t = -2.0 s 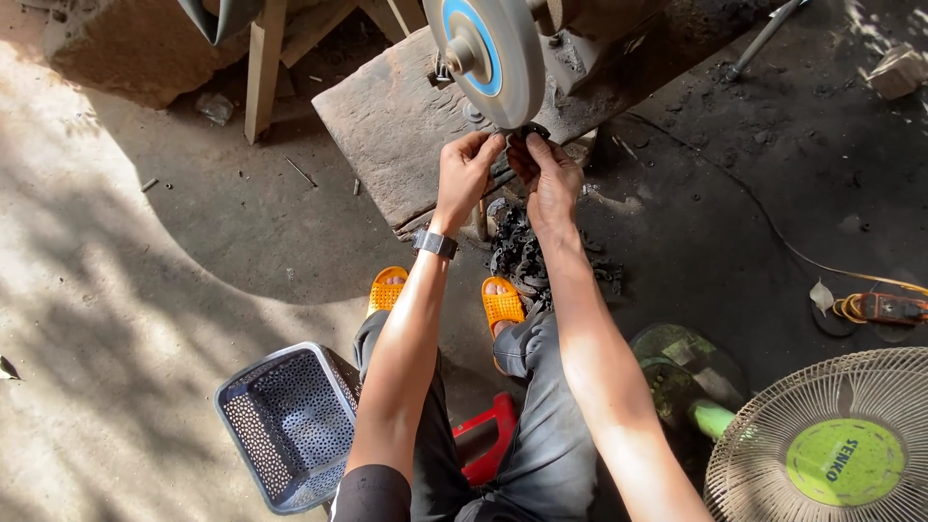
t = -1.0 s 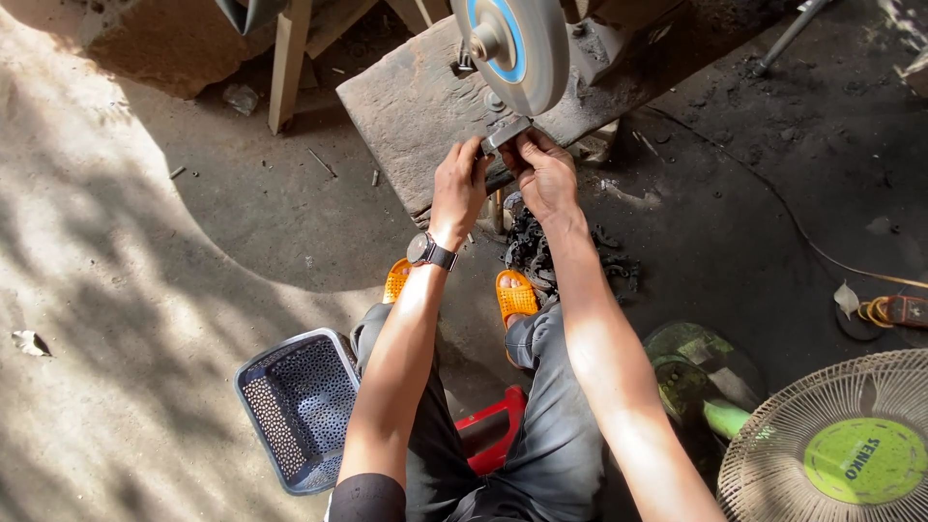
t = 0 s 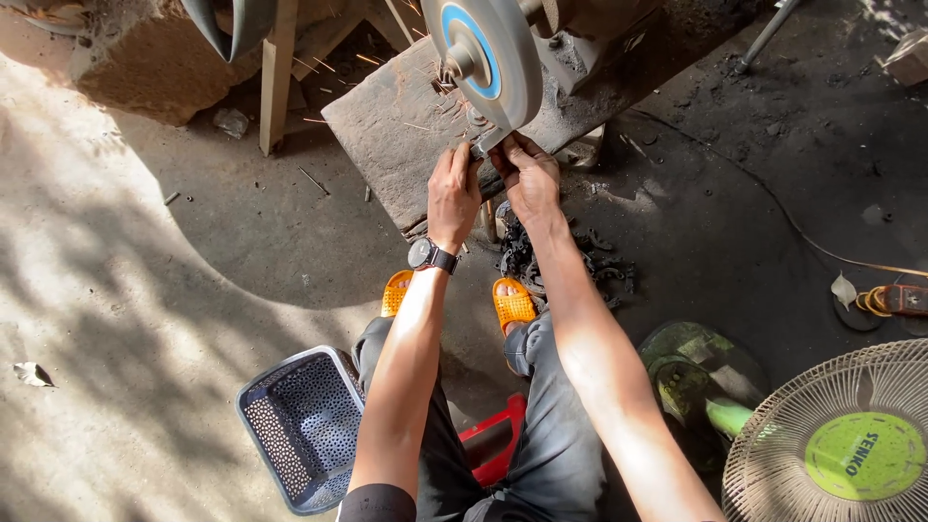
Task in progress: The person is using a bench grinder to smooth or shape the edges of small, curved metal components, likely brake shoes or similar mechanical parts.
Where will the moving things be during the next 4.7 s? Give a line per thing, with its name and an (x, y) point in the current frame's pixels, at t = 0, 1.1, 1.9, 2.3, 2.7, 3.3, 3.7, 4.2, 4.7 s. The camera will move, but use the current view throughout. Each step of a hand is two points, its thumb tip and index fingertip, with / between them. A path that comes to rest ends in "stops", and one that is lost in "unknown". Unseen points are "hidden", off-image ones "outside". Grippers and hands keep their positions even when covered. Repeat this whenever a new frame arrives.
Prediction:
curved metal brake shoe: (490, 141) (313, 391) (323, 364) (323, 360) hidden hidden hidden hidden hidden
left hand: (472, 164)/(470, 142) (354, 398)/(340, 383) (340, 358)/(337, 359) (330, 359)/(344, 365) (367, 352)/(354, 344) (360, 293)/(354, 289) (341, 316)/(341, 316) (442, 298)/(439, 278) (452, 301)/(448, 272)
right hand: (509, 136)/(508, 129) (402, 337)/(388, 325) (614, 321)/(610, 306) (616, 315)/(609, 304) (575, 309)/(573, 305) (514, 289)/(509, 260) (542, 283)/(544, 286) (519, 273)/(517, 270) (477, 269)/(481, 275)

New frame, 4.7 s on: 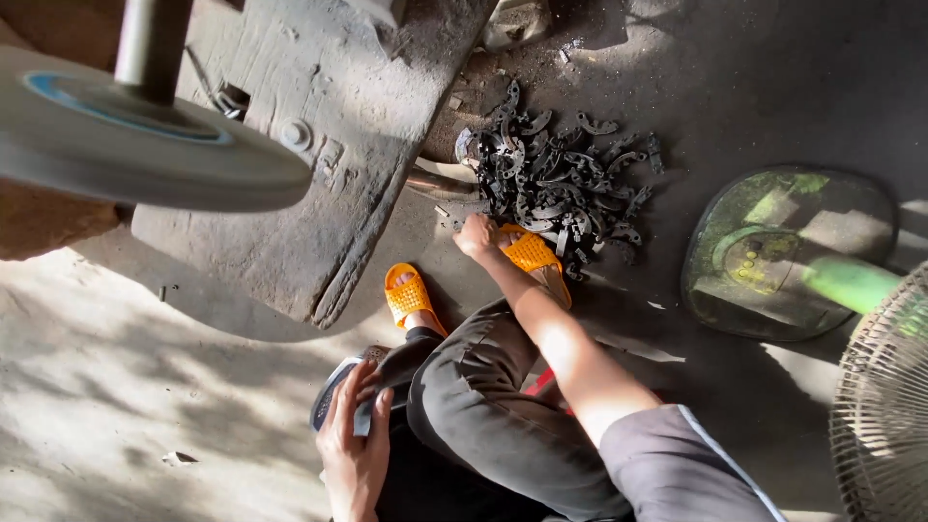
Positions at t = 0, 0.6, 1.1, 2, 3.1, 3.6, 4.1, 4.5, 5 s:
curved metal brake shoe: (461, 232) (399, 258) (313, 208) (321, 204) (251, 204) (260, 208) (252, 214) stops
left hand: (387, 399)/(367, 367) (420, 299)/(394, 251) (323, 226)/(310, 205) (350, 211)/(320, 192) (258, 211)/(260, 205) (267, 209)/(259, 202) (266, 214)/(263, 206) stops
right hand: (460, 237)/(469, 240) (420, 244)/(412, 194) (349, 179)/(345, 152) (350, 179)/(337, 149) (301, 164)/(304, 143) (308, 160)/(310, 139) (303, 165)/(305, 144) (291, 170)/(295, 153) (293, 166)/(296, 146)

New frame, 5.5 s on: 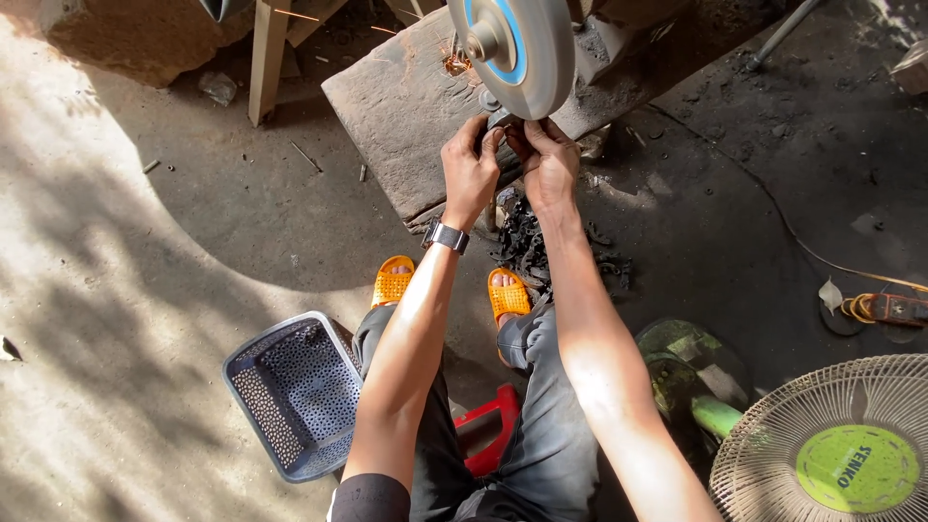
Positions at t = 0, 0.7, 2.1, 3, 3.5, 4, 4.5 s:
left hand: (499, 127)/(497, 122) (500, 126)/(499, 119) (493, 132)/(491, 125) (487, 148)/(484, 138) (495, 139)/(497, 133) stops
right hand: (528, 115)/(528, 107) (530, 116)/(527, 111) (519, 118)/(519, 111) (513, 125)/(511, 118) (515, 114)/(514, 113) stops

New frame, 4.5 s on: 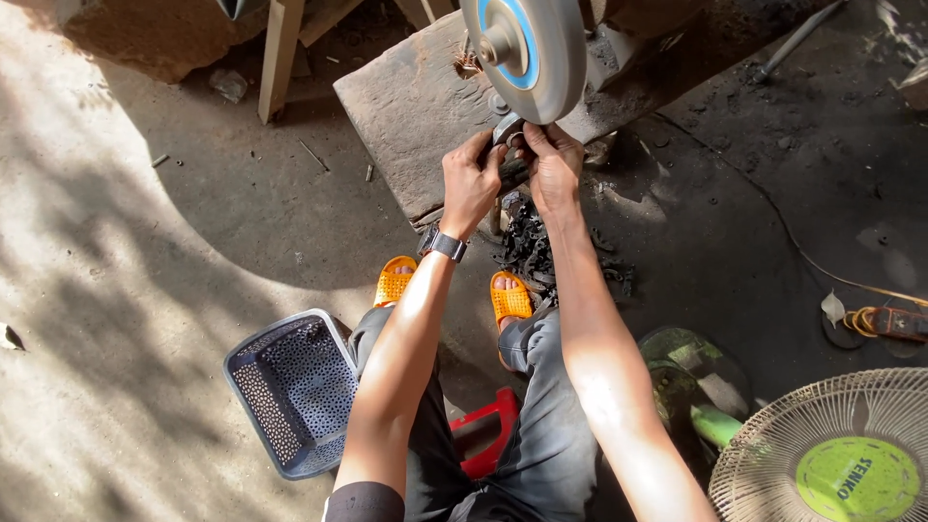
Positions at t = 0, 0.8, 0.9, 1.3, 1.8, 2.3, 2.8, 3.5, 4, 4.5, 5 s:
curved metal brake shoe: (508, 128) (505, 130) (503, 129) (494, 125) (490, 123) (497, 125) (501, 124) (491, 120) (478, 126) (493, 121) (497, 121)
left hand: (504, 141)/(504, 133) (499, 155)/(496, 146) (499, 149)/(500, 141) (485, 147)/(488, 136) (484, 145)/(485, 133) (487, 147)/(485, 135) (494, 143)/(492, 131) (486, 143)/(481, 130) (467, 149)/(465, 133) (484, 145)/(483, 132) (491, 138)/(490, 126)
right hand: (525, 122)/(525, 117) (522, 126)/(519, 126) (524, 124)/(521, 125) (512, 121)/(509, 123) (509, 120)/(507, 120) (514, 123)/(511, 123) (520, 124)/(519, 123) (507, 120)/(507, 122) (494, 126)/(492, 123) (509, 121)/(508, 122) (515, 120)/(514, 120)

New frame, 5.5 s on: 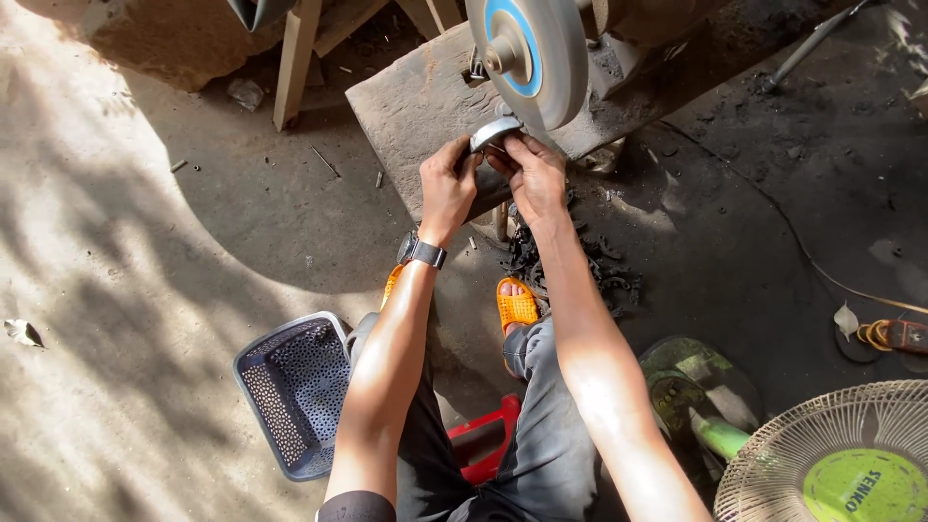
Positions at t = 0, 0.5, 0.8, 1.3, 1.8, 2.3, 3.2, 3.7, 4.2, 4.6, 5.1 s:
curved metal brake shoe: (494, 130) (541, 137) (529, 136) (534, 134) (518, 137) (540, 137) (518, 137) (539, 133) (530, 136) (497, 135) (503, 128)
left hand: (480, 151)/(477, 139) (536, 144)/(538, 142) (525, 147)/(529, 143) (533, 146)/(535, 139) (512, 154)/(514, 145) (537, 140)/(540, 132) (515, 156)/(515, 146) (532, 143)/(533, 134) (523, 148)/(525, 138) (479, 156)/(477, 140) (490, 149)/(493, 141)
right hand: (511, 135)/(511, 130) (559, 123)/(558, 117) (549, 123)/(548, 117) (556, 122)/(554, 119) (535, 126)/(532, 123) (567, 122)/(563, 121) (538, 127)/(536, 123) (558, 118)/(557, 117) (548, 123)/(547, 116) (513, 138)/(512, 132) (520, 127)/(517, 125)

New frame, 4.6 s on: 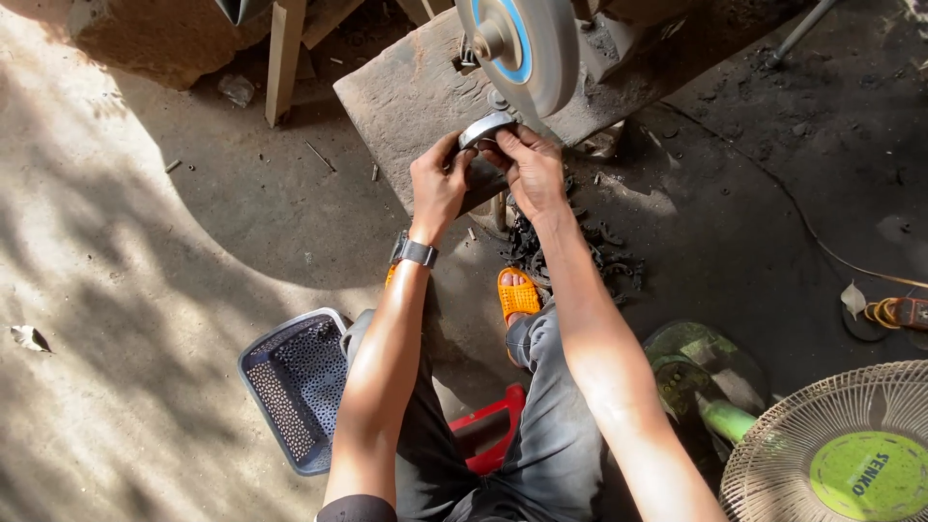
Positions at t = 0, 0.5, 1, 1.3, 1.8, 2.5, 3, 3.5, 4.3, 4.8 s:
curved metal brake shoe: (486, 128) (492, 120) (490, 119) (485, 126) (489, 120) (480, 118) (504, 133) (491, 119) (529, 129) (518, 130)
left hand: (469, 150)/(466, 134) (479, 142)/(482, 134) (481, 139)/(482, 130) (465, 147)/(468, 136) (475, 143)/(479, 132) (465, 142)/(467, 128) (482, 156)/(482, 139) (479, 139)/(482, 132) (513, 137)/(517, 145) (504, 140)/(509, 151)
right hand: (502, 130)/(501, 124) (510, 118)/(506, 117) (512, 117)/(508, 115) (501, 127)/(499, 124) (504, 122)/(504, 120) (496, 124)/(494, 120) (520, 137)/(518, 129) (509, 120)/(507, 118) (545, 134)/(542, 134) (538, 127)/(536, 126)

